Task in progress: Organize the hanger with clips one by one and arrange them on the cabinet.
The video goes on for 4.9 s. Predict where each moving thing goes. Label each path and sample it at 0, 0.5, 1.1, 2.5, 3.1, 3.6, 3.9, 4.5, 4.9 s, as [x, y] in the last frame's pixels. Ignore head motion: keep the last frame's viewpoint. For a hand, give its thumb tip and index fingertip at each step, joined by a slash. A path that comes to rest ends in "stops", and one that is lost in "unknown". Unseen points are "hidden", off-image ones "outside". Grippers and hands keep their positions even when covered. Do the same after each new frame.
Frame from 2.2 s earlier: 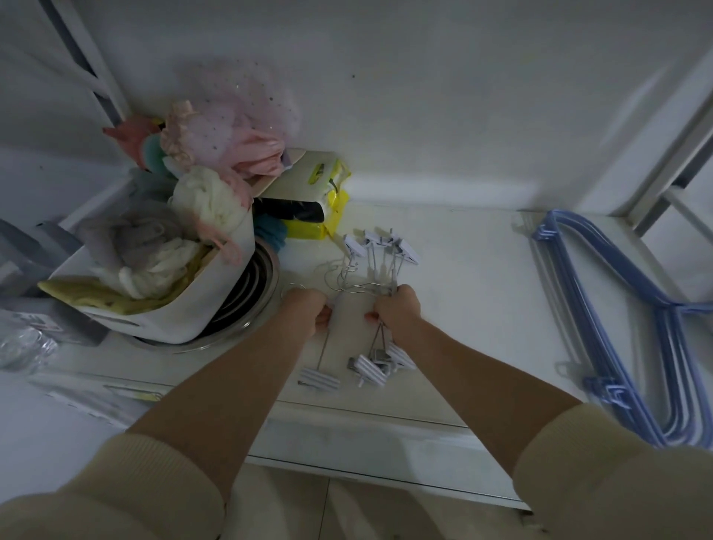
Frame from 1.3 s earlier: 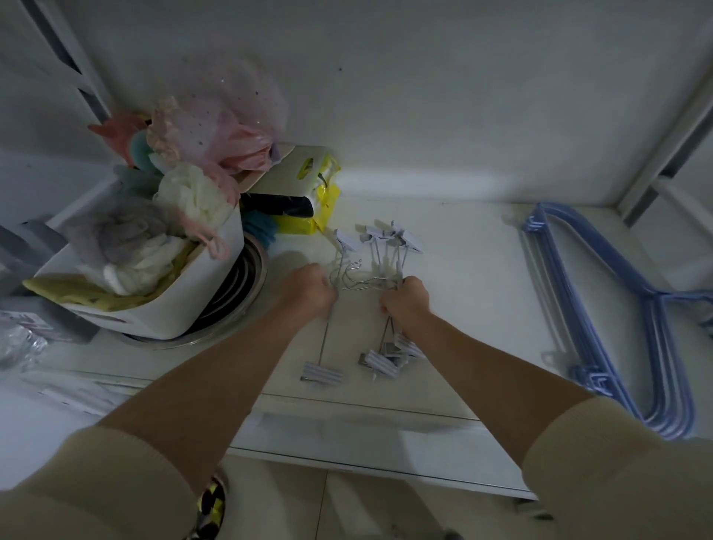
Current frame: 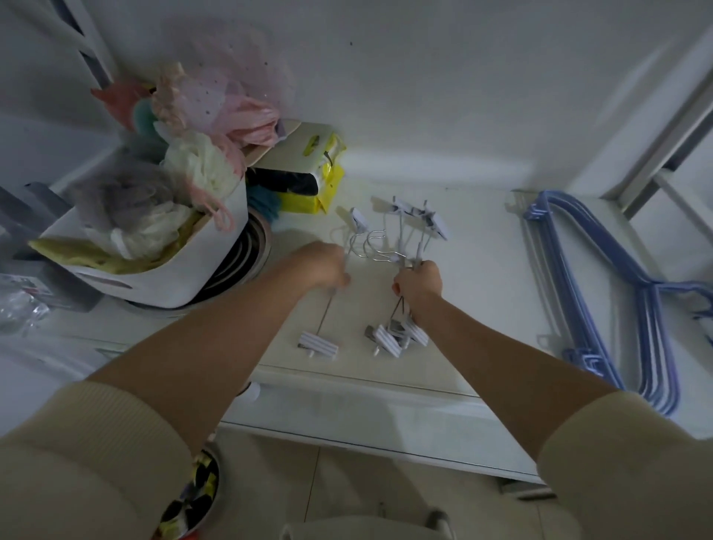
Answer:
metal hanger with white clips: [401, 273] [424, 277] [420, 279] [366, 284] [367, 281] [369, 278] [369, 279] [370, 285] [368, 288]
metal hanger with white clips: [411, 276] [435, 283] [431, 284] [375, 287] [381, 288] [380, 277] [391, 270] [416, 289] [416, 289]
metal hanger with white clips: [412, 269] [435, 270] [431, 270] [387, 280] [418, 266] [437, 272] [445, 267] [460, 290] [465, 297]
left hand: [346, 278]/[333, 271] [372, 247]/[356, 209] [364, 244]/[361, 213] [331, 252]/[333, 241] [361, 289]/[357, 302] [365, 293]/[360, 304] [384, 282]/[379, 294] [387, 299]/[388, 312] [376, 331]/[358, 335]
right hand: [406, 277]/[407, 267] [428, 284]/[428, 278] [423, 287]/[422, 278] [386, 293]/[376, 289] [416, 283]/[411, 254] [434, 291]/[427, 263] [440, 287]/[432, 258] [454, 296]/[448, 278] [433, 306]/[430, 274]

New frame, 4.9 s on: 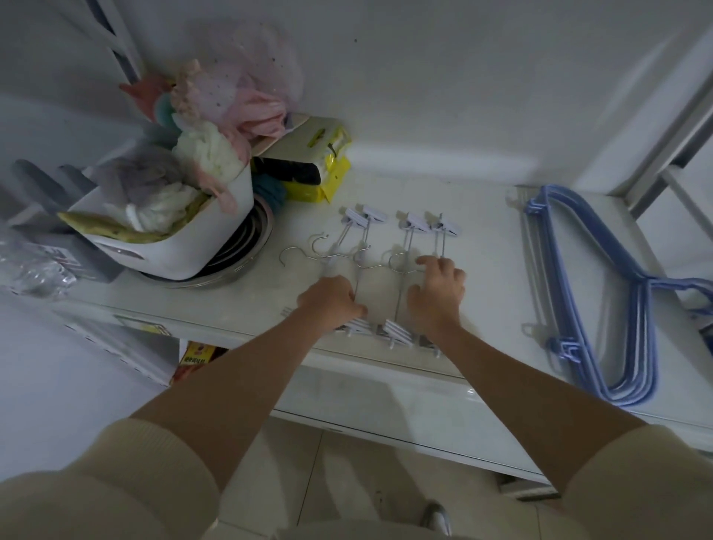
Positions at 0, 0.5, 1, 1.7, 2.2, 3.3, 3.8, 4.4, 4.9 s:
metal hanger with white clips: [359, 269] [353, 270] [357, 273] [357, 239] [378, 208] [350, 270] [354, 278] [339, 265] [338, 264]
metal hanger with white clips: [404, 273] [402, 271] [402, 270] [424, 269] stops
metal hanger with white clips: [440, 276] [455, 272] stops
left hand: [365, 311]/[347, 314] [342, 298]/[338, 304] [338, 304]/[334, 305] [343, 269]/[342, 281] [338, 263]/[344, 263] [338, 298]/[345, 292] [315, 288]/[324, 283] [298, 277]/[314, 265] [333, 258]/[338, 257]
right hand: [420, 290]/[420, 260] [400, 301]/[398, 270] [399, 298]/[401, 265] [421, 296]/[426, 274] [377, 217]/[375, 222] [347, 270]/[347, 260] [340, 275]/[348, 270] [334, 270]/[341, 256] [396, 239]/[397, 221]

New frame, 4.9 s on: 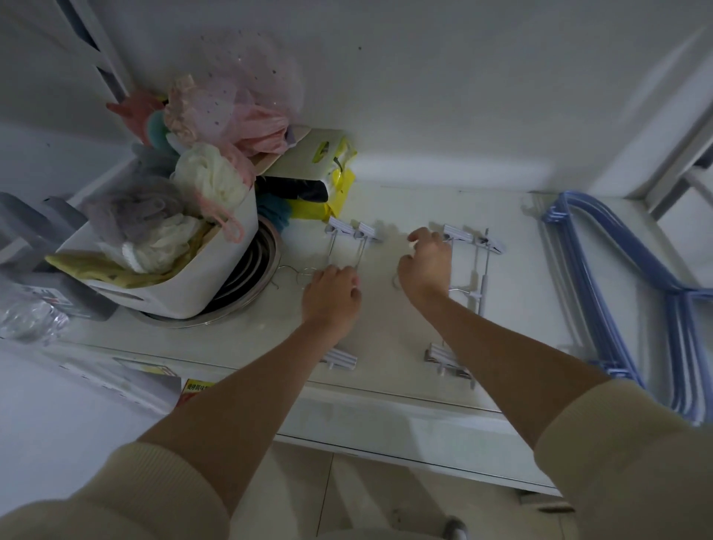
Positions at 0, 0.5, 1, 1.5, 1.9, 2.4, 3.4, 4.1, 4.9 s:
metal hanger with white clips: [448, 289] [447, 291] [453, 298] [410, 276] [417, 247] [406, 274] [388, 290] stops
metal hanger with white clips: [482, 295] [482, 295] [482, 295] [482, 295] [482, 295] [482, 295] [482, 295] [500, 307] [471, 257]
left hand: [348, 284]/[353, 282] [410, 296]/[413, 277] [426, 288]/[430, 297] [387, 253]/[395, 258] [389, 241]/[395, 247] [352, 233]/[362, 242] [340, 268]/[347, 261] [353, 264]/[352, 251] [408, 241]/[415, 240]
right hand: [414, 260]/[414, 239] [446, 285]/[442, 287] [460, 283]/[455, 282] [450, 299]/[446, 287] [412, 244]/[402, 243] [410, 265]/[406, 275] [384, 286]/[391, 282] [479, 298]/[477, 282] [456, 248]/[443, 241]

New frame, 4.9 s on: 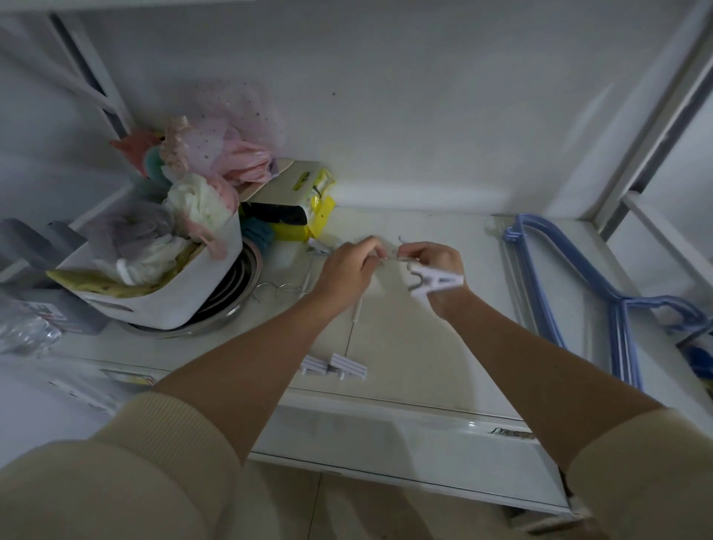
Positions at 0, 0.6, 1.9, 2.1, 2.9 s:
metal hanger with white clips: [418, 267] [406, 289] [395, 307] stops
left hand: [372, 257]/[379, 256] [356, 265]/[363, 264] [342, 283]/[356, 285] [340, 284]/[355, 286] [372, 274]/[378, 267]
right hand: [415, 262]/[402, 256] [407, 287]/[401, 292] [397, 305]/[395, 290] [394, 304]/[395, 288] [416, 279]/[417, 262]

